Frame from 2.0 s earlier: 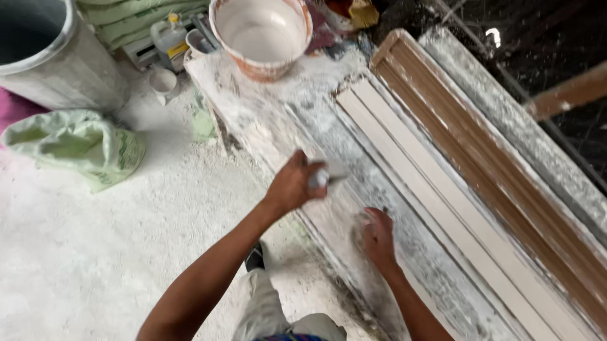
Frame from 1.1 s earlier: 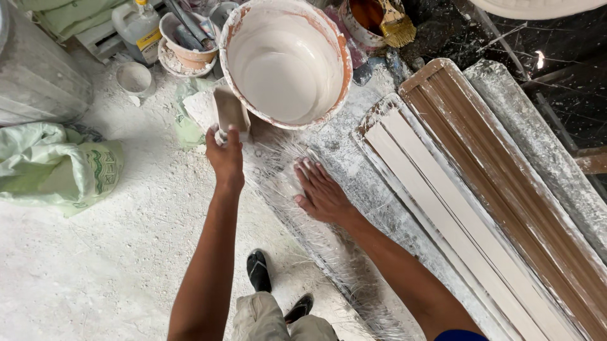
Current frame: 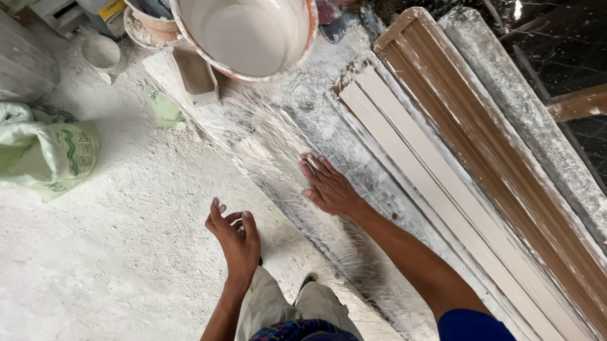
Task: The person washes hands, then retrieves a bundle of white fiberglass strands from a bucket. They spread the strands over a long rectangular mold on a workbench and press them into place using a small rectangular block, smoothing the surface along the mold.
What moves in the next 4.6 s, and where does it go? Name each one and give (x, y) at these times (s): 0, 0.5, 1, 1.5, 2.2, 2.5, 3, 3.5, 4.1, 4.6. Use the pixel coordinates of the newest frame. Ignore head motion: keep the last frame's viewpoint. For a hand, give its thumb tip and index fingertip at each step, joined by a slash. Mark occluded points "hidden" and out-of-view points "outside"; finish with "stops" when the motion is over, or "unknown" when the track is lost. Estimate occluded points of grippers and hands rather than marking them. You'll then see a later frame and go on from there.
left hand: (248, 215)/(216, 200) (320, 294)/(290, 285) outside outside outside outside outside outside outside outside
right hand: (306, 191)/(303, 161) (357, 246)/(354, 217) (429, 326)/(426, 297) outside outside outside outside outside outside outside

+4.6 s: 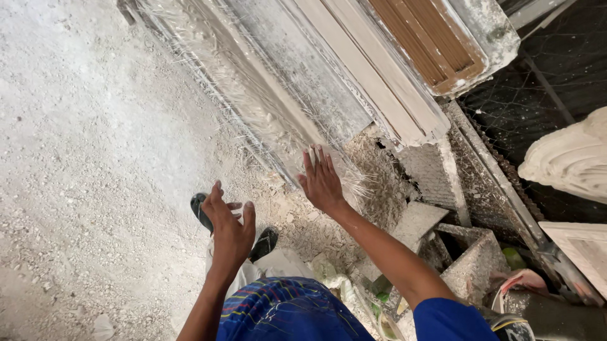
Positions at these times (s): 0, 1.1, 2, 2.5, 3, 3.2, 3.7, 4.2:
left hand: (250, 206)/(217, 182) (242, 192)/(209, 167) (102, 69)/(68, 47) (70, 14)/outside outside outside outside outside
right hand: (298, 175)/(308, 149) (259, 135)/(268, 104) (173, 15)/outside (164, 11)/outside outside outside outside outside

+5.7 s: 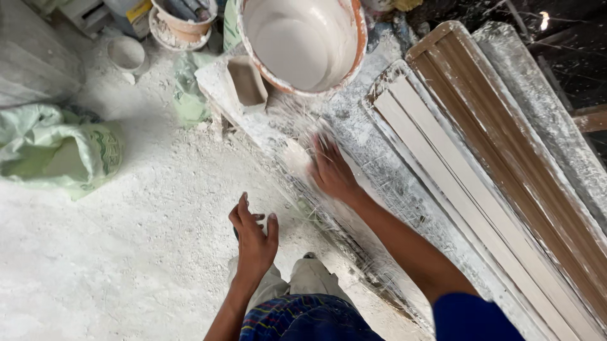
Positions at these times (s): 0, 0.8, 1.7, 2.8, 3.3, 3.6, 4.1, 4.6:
left hand: (274, 218)/(244, 193) (291, 201)/(264, 173) (297, 128)/(300, 126) (349, 181)/(374, 194) (398, 236)/(405, 236) (358, 183)/(374, 189) (403, 239)/(418, 239) (449, 294)/(469, 297)
right hand: (309, 163)/(317, 134) (296, 173)/(299, 145) (304, 165)/(319, 145) (362, 212)/(382, 218) (388, 236)/(407, 235) (394, 229)/(408, 231) (416, 258)/(428, 263) (448, 311)/(464, 313)

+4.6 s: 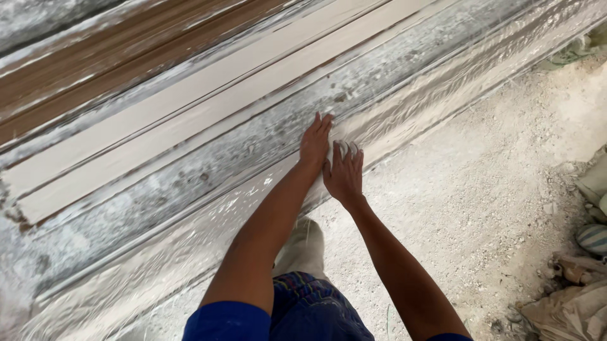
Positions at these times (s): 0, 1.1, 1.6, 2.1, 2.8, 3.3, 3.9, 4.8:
left hand: (321, 141)/(331, 119) (482, 46)/(490, 32) outside outside outside outside outside outside
right hand: (326, 162)/(336, 143) (513, 47)/(526, 31) (595, 7)/outside outside outside outside outside outside

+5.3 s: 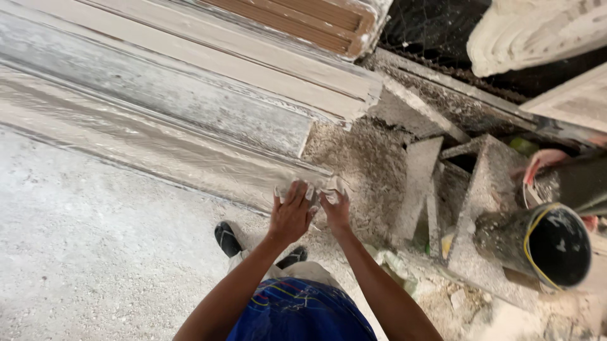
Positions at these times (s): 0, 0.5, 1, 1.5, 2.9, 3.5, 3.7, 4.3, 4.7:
left hand: (313, 211)/(308, 196) (312, 215)/(310, 203) (312, 228)/(315, 220) (306, 211)/(307, 210) (276, 224)/(276, 217) (254, 218)/(255, 211) (260, 222)/(254, 213) (187, 195)/(180, 188) (101, 167)/(96, 154)
right hand: (321, 195)/(326, 192) (332, 196)/(339, 190) (326, 223)/(322, 226) (312, 219)/(320, 201) (294, 220)/(291, 191) (318, 215)/(309, 190) (272, 212)/(271, 185) (186, 181)/(176, 157) (104, 149)/(87, 123)

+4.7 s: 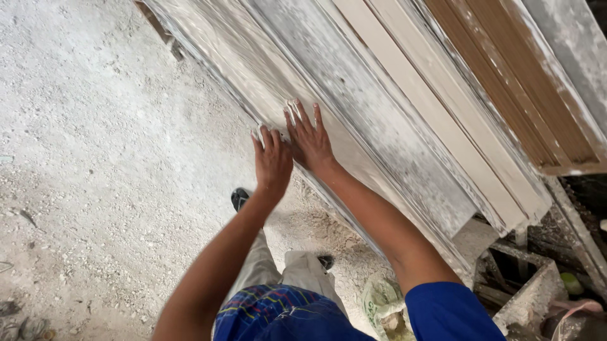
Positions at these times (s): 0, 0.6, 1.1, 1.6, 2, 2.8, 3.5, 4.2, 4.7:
left hand: (280, 160)/(278, 143) (269, 153)/(272, 147) (217, 88)/(211, 78) outside outside outside outside outside outside
right hand: (286, 141)/(287, 110) (295, 156)/(306, 126) (229, 74)/(223, 39) outside outside outside outside outside outside

